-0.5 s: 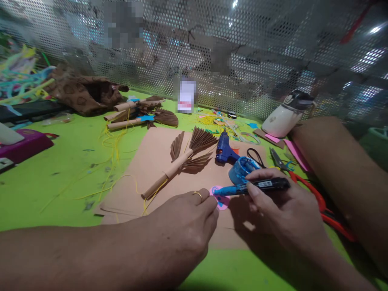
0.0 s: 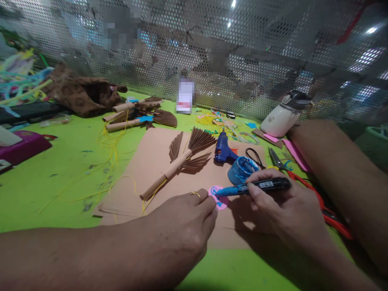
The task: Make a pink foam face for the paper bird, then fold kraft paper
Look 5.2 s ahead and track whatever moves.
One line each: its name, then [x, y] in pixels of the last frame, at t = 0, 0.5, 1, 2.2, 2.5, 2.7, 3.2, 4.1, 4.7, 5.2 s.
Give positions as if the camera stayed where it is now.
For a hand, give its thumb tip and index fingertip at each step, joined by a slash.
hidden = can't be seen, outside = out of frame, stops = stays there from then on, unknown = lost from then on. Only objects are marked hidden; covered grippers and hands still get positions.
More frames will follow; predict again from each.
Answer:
black marker with blue tip: [253, 188] [255, 186] [255, 187] [255, 184] [250, 184] [251, 186] [250, 185] [270, 182] [250, 184] [265, 183]
right hand: [250, 186]/[249, 188] [252, 184]/[252, 188] [251, 184]/[251, 188] [252, 183]/[252, 184] [248, 184]/[248, 184] [247, 184]/[248, 187] [247, 183]/[248, 186] [265, 179]/[266, 181] [247, 183]/[247, 184] [261, 180]/[261, 183]

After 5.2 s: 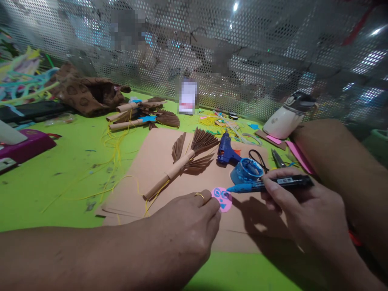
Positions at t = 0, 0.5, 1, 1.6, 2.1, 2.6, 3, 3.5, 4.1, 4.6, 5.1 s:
black marker with blue tip: [270, 185] [275, 186] [264, 188] [264, 188] [265, 189] [273, 186] [318, 169] [279, 168] [276, 173] stops
left hand: [211, 236]/[222, 223] [211, 235]/[224, 220] [210, 233]/[221, 222] [209, 235]/[219, 223] [209, 235]/[219, 223] [209, 235]/[220, 222] [210, 235]/[221, 225] [213, 235]/[220, 227] [216, 239]/[215, 233] [212, 246]/[218, 236] [210, 203]/[206, 209]
right hand: [266, 182]/[266, 185] [271, 182]/[272, 185] [261, 183]/[262, 189] [260, 183]/[262, 190] [261, 185]/[262, 190] [269, 182]/[269, 185] [309, 163]/[309, 167] [265, 167]/[265, 163] [258, 199]/[257, 205] [231, 201]/[231, 209] [232, 194]/[234, 204]

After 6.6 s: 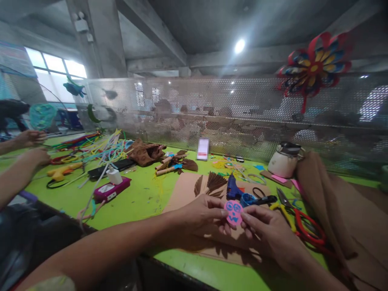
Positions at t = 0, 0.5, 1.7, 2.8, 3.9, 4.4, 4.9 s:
pink foam face: [233, 213] [229, 221] [216, 198] [196, 185] [200, 191] [200, 189] [201, 187]
black marker with blue tip: [264, 200] [264, 200] [264, 200] [262, 201] [257, 162] [256, 153] [253, 153]
small blue paint jar: [249, 200] [249, 200] [249, 200] [248, 205] [251, 168] [252, 159] [251, 159]
kraft paper bird with pleated wings: [207, 189] [207, 189] [213, 176] [193, 169] [199, 171] stops
left hand: [232, 216]/[234, 223] [189, 196]/[185, 202] [212, 189]/[217, 195] [198, 185]/[199, 186] [201, 188]/[203, 191] unknown
right hand: [241, 214]/[241, 224] [234, 219]/[238, 230] [222, 200]/[224, 207] [243, 206]/[249, 193] unknown

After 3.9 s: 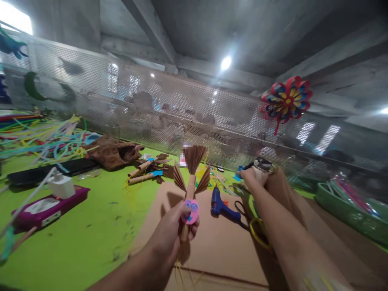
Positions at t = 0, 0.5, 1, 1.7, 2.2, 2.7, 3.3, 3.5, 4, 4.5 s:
pink foam face: [190, 212] [191, 209] [192, 207] [210, 204] [208, 211] [203, 209] [181, 184] [190, 193] [189, 195] [194, 200]
black marker with blue tip: [240, 177] [238, 167] [242, 170] stops
small blue paint jar: [234, 182] [234, 172] [235, 173] stops
kraft paper bird with pleated wings: [191, 188] [191, 187] [192, 186] [209, 183] [207, 191] [204, 190] [180, 169] [189, 175] [189, 176] [197, 181]
blue hot glue gun: [219, 205] [219, 205] [219, 205] [219, 205] [219, 205] [219, 205] [219, 205] [219, 208] [245, 193] [246, 206]

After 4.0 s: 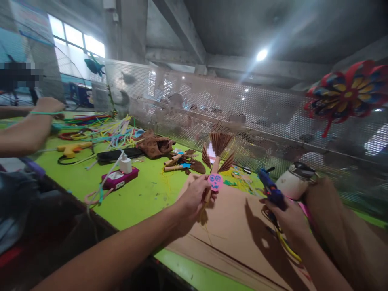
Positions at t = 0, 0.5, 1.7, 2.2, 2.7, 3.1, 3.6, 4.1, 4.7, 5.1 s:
pink foam face: [215, 183] [219, 188] [225, 196] stops
kraft paper bird with pleated wings: [215, 167] [222, 172] [228, 177] stops
blue hot glue gun: [272, 190] [273, 195] [266, 194] [264, 195] [265, 196] [260, 195] [259, 194] [259, 194] [258, 194] [259, 197]
left hand: [214, 186]/[213, 182] [218, 194]/[222, 189] [223, 199]/[226, 195] [223, 199]/[227, 196] [220, 198]/[224, 194] [222, 199]/[226, 196] [220, 201]/[224, 196] [222, 201]/[226, 198] [223, 199]/[227, 196] [219, 199]/[225, 195]
right hand: [262, 200]/[263, 195] [266, 208]/[255, 206] [262, 206]/[257, 219] [260, 206]/[254, 217] [262, 206]/[255, 217] [258, 203]/[252, 215] [259, 205]/[252, 215] [258, 202]/[251, 213] [256, 204]/[252, 215] [258, 207]/[253, 218]

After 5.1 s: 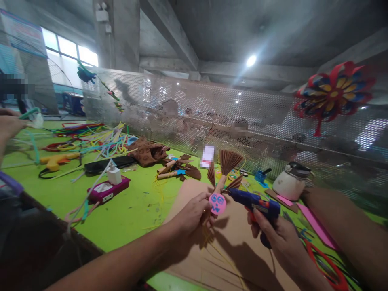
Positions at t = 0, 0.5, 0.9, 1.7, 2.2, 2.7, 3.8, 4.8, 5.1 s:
pink foam face: [218, 204] [208, 193] [205, 186] [218, 203] [225, 198] [226, 196] [224, 199] stops
kraft paper bird with pleated wings: [221, 184] [209, 177] [205, 171] [220, 184] [226, 184] [230, 185] [228, 186] stops
blue hot glue gun: [256, 204] [264, 194] [241, 194] [237, 197] [237, 197] hidden hidden hidden hidden
left hand: [214, 209]/[221, 203] [208, 196]/[208, 197] [203, 189]/[200, 190] [218, 208]/[220, 204] [220, 215]/[223, 205] [225, 209]/[224, 211] [219, 206]/[220, 214] [222, 207]/[222, 213] [221, 207]/[223, 212]
right hand: [256, 214]/[252, 226] [261, 203]/[257, 210] [245, 201]/[243, 197] [224, 208]/[225, 216] [232, 206]/[230, 210] [232, 202]/[232, 213] [229, 206]/[231, 217] stops

